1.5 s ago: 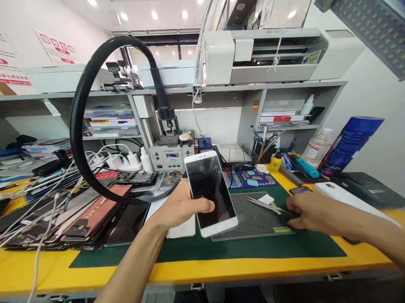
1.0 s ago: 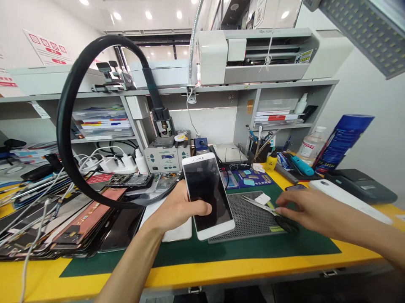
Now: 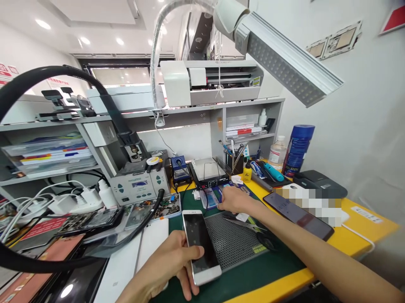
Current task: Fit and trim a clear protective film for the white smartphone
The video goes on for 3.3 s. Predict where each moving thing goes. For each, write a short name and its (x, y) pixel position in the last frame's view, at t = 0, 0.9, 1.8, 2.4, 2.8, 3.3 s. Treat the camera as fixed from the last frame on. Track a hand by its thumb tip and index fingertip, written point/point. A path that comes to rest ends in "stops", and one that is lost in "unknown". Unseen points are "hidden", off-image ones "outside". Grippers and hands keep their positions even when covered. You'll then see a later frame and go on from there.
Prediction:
clear protective film strip: hidden (208, 223) (211, 234) (211, 230) (212, 232) (211, 226)
left hand: (209, 252)/(204, 258) (197, 228)/(196, 235) (199, 227)/(199, 244) (197, 227)/(201, 239) (201, 239)/(205, 231) (199, 235)/(203, 239)
right hand: (219, 208)/(222, 205) (230, 225)/(231, 223) (230, 236)/(222, 235) (226, 234)/(226, 236) (226, 235)/(227, 236) (223, 229)/(227, 232)

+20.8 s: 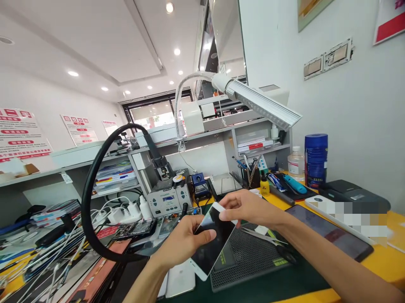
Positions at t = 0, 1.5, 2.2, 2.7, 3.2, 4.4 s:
white smartphone: (212, 240) (213, 229) (214, 235) (215, 239) (216, 239) (202, 218)
left hand: (220, 232)/(217, 239) (201, 214)/(197, 199) (203, 216)/(201, 202) (204, 218)/(205, 206) (206, 219)/(208, 207) (192, 210)/(192, 206)

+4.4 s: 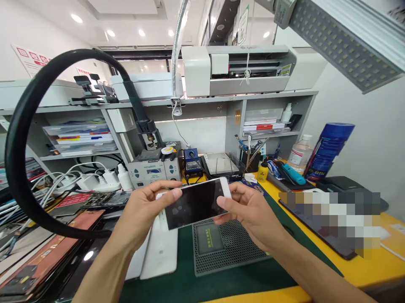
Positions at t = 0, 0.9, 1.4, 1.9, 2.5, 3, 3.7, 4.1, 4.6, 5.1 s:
white smartphone: (195, 203) (199, 184) (199, 183) (197, 186) (156, 198) (162, 201) (159, 203) (158, 198) (162, 199) (163, 201)
left hand: (183, 193)/(183, 186) (183, 189)/(178, 187) (177, 185)/(179, 185) (168, 186)/(174, 178) (133, 179)/(173, 183) (130, 181)/(178, 175) (127, 182)/(177, 179) (132, 175)/(175, 178) (138, 174)/(178, 176) (139, 174)/(180, 171)
right hand: (218, 198)/(218, 197) (237, 171)/(219, 183) (233, 176)/(218, 182) (230, 182)/(213, 185) (193, 212)/(186, 222) (183, 228)/(188, 240) (177, 224)/(171, 224) (186, 226)/(179, 230) (191, 212)/(182, 201) (187, 210)/(180, 203)

